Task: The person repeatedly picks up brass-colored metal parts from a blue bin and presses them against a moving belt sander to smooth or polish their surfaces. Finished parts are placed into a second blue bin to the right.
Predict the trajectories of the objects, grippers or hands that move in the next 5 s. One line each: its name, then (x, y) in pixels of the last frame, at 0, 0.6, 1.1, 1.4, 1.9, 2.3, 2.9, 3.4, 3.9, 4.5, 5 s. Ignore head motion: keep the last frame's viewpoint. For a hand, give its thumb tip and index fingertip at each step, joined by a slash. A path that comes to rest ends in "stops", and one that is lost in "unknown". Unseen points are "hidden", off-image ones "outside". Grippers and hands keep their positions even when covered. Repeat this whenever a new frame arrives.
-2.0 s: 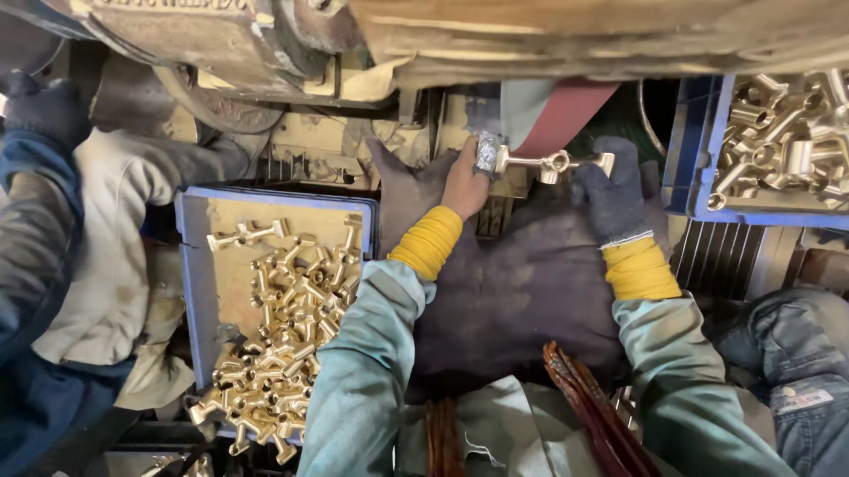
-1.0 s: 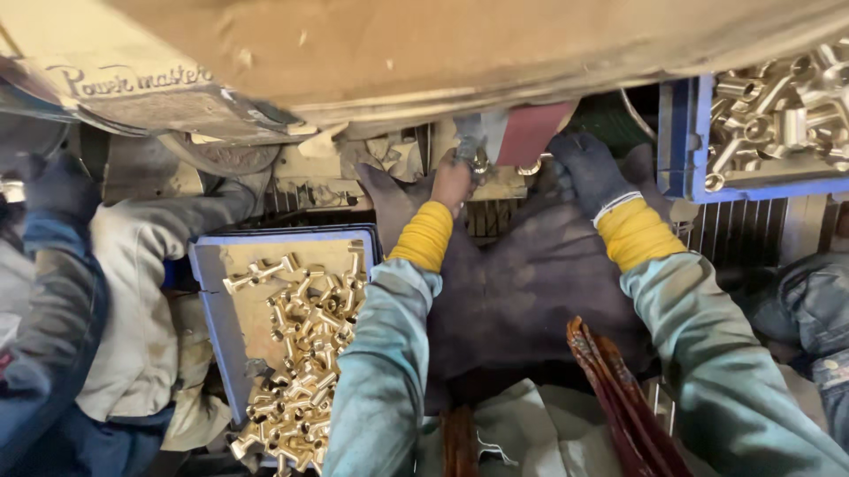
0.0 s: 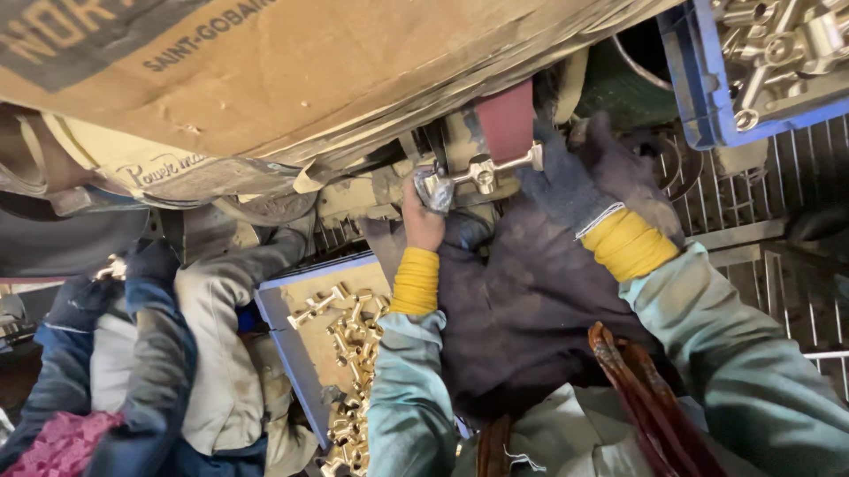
brass cross-shaped faucet body: (483, 174) (480, 167) (491, 181) (486, 171) (493, 181) (492, 166) (544, 227) (549, 152) (562, 152) stops
left hand: (445, 186)/(428, 169) (439, 181)/(439, 169) (454, 196)/(438, 180) (444, 186)/(440, 169) (459, 197)/(439, 183) (450, 183)/(446, 169) (463, 225)/(484, 215) (485, 176)/(487, 152) (497, 175)/(489, 150) (505, 164)/(509, 150) (493, 180)/(485, 154)
right hand: (518, 168)/(527, 124) (508, 156)/(511, 158) (532, 183)/(538, 138) (522, 166)/(519, 148) (534, 172)/(536, 154) (526, 164)/(529, 163) (581, 230)/(581, 210) (575, 137)/(577, 140) (587, 135)/(588, 126) (565, 119)/(562, 126) (590, 149)/(596, 124)

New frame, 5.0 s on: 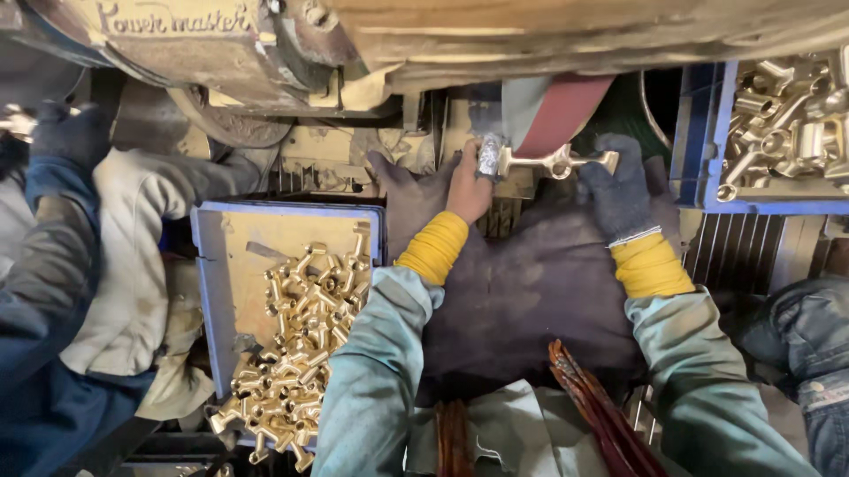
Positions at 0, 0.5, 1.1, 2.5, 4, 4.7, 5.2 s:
brass cross-shaped faucet body: (558, 162) (548, 167) (535, 169) (484, 157) (487, 155) (488, 157) (520, 225)
left hand: (483, 168)/(484, 139) (485, 165)/(489, 134) (480, 157)/(485, 148) (436, 163)/(430, 141) (435, 153)/(436, 147) (438, 162)/(433, 145) (480, 236)/(458, 191)
right hand: (586, 168)/(599, 147) (582, 159)/(586, 152) (569, 140)/(573, 159) (516, 172)/(539, 137) (520, 160)/(517, 157) (525, 172)/(526, 155) (557, 223)/(560, 194)

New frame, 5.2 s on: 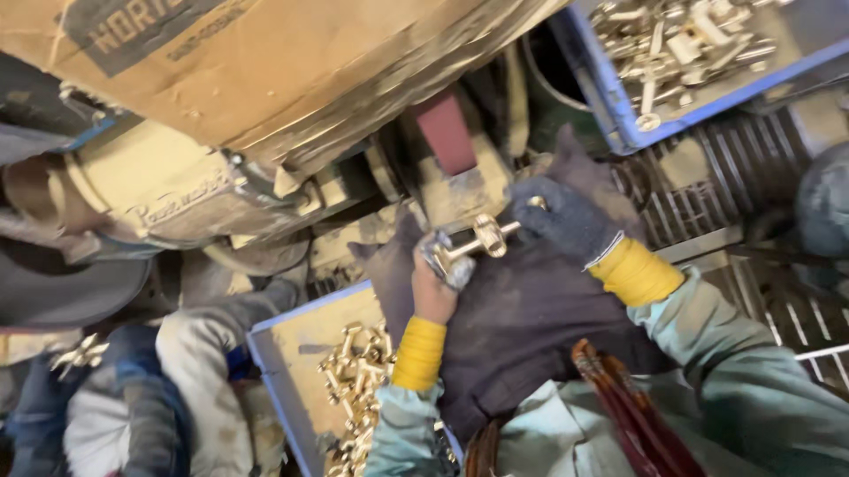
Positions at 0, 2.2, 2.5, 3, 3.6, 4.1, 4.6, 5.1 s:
brass cross-shaped faucet body: (490, 236) hidden hidden hidden (668, 32) stops
brass cross-shaped faucet body: hidden (321, 378) (457, 281) (522, 213) (506, 170) (507, 173) (508, 168) (503, 175)
left hand: (470, 261)/(435, 232) (327, 375)/(298, 381) (399, 292)/(393, 277) (456, 237)/(455, 210) (452, 199)/(444, 176) (461, 199)/(458, 183) stops
right hand: (524, 220)/(516, 196) (498, 257)/(493, 201) (487, 285)/(486, 257) (547, 195)/(544, 194) (527, 153)/(529, 144) (518, 144)/(518, 154) (527, 149)/(529, 150) (516, 148)/(519, 151)

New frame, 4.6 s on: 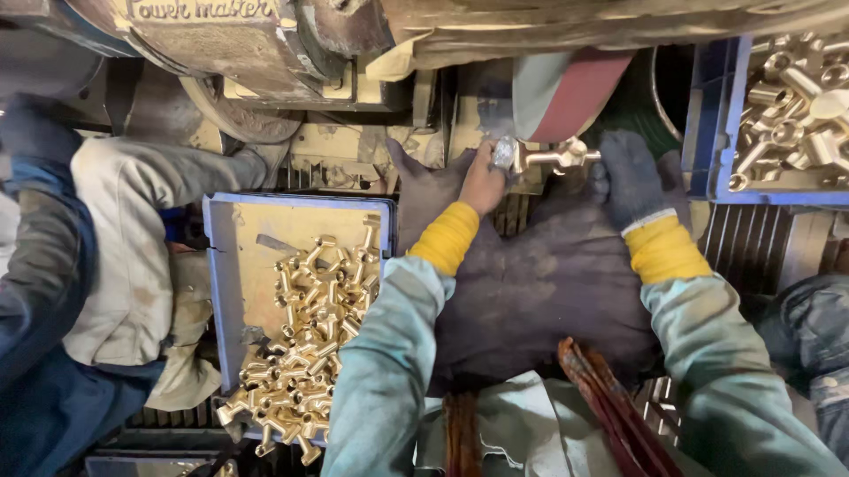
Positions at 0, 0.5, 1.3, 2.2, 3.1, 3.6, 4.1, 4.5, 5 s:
brass cross-shaped faucet body: (570, 155) (558, 158) (541, 167) (487, 148) (482, 151) (493, 152) (490, 157) (486, 152) (492, 180)
left hand: (501, 158)/(502, 134) (493, 158)/(498, 138) (487, 152)/(493, 142) (442, 142)/(446, 133) (437, 142)/(441, 147) (449, 153)/(446, 138) (447, 157)/(442, 142) (440, 150)/(442, 148) (445, 177)/(449, 165)
right hand: (606, 147)/(605, 149) (592, 139)/(591, 144) (580, 139)/(580, 157) (528, 161)/(533, 142) (524, 150)/(519, 148) (533, 158)/(563, 122) (529, 163)/(546, 135) (522, 153)/(520, 165) (538, 198)/(574, 155)

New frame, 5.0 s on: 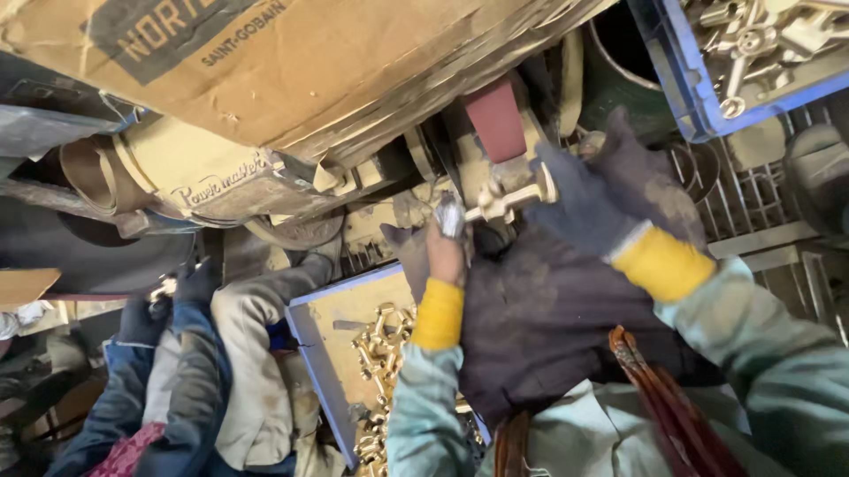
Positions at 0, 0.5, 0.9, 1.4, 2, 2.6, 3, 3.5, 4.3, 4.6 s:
brass cross-shaped faucet body: (494, 204) (572, 217) (573, 210) (550, 155) (560, 158) (569, 151) (557, 159) (557, 161) (550, 161) (506, 194)
left hand: (458, 217)/(458, 204) (496, 244)/(485, 213) (505, 237)/(504, 209) (493, 184)/(489, 159) (505, 182)/(497, 165) (507, 183)/(500, 161) (502, 182)/(497, 162) (498, 192)/(489, 171) (490, 194)/(481, 166) (468, 203)/(464, 189)
right hand: (533, 205)/(545, 154) (616, 208)/(611, 192) (618, 196)/(611, 187) (577, 135)/(575, 127) (584, 133)/(582, 125) (594, 138)/(592, 125) (581, 141)/(583, 128) (581, 147)/(590, 128) (580, 154)/(586, 135) (547, 195)/(545, 161)

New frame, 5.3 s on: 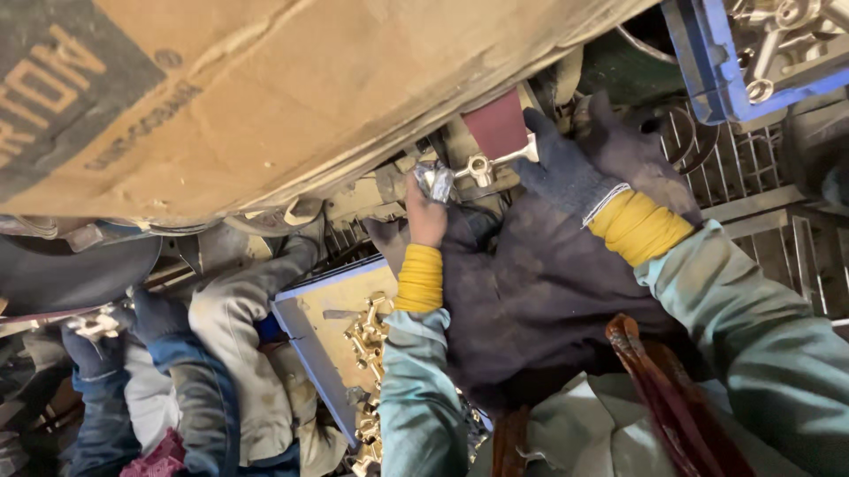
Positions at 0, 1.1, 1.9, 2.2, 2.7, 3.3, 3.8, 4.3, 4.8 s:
brass cross-shaped faucet body: (479, 168) (484, 161) (487, 157) (485, 163) (573, 265) (563, 180) (556, 129) stops
left hand: (442, 186)/(431, 165) (443, 177)/(440, 165) (443, 174)/(439, 166) (452, 176)/(437, 163) (518, 246)/(498, 215) (486, 189)/(497, 171) (486, 157)/(479, 132) (494, 156)/(481, 134) (496, 157)/(483, 133)
right hand: (519, 164)/(529, 115) (513, 158)/(512, 135) (513, 148)/(520, 149) (526, 160)/(535, 109) (569, 274)/(550, 235) (594, 171)/(596, 151) (587, 114)/(593, 96) (577, 103)/(578, 106) (579, 107)/(584, 118)

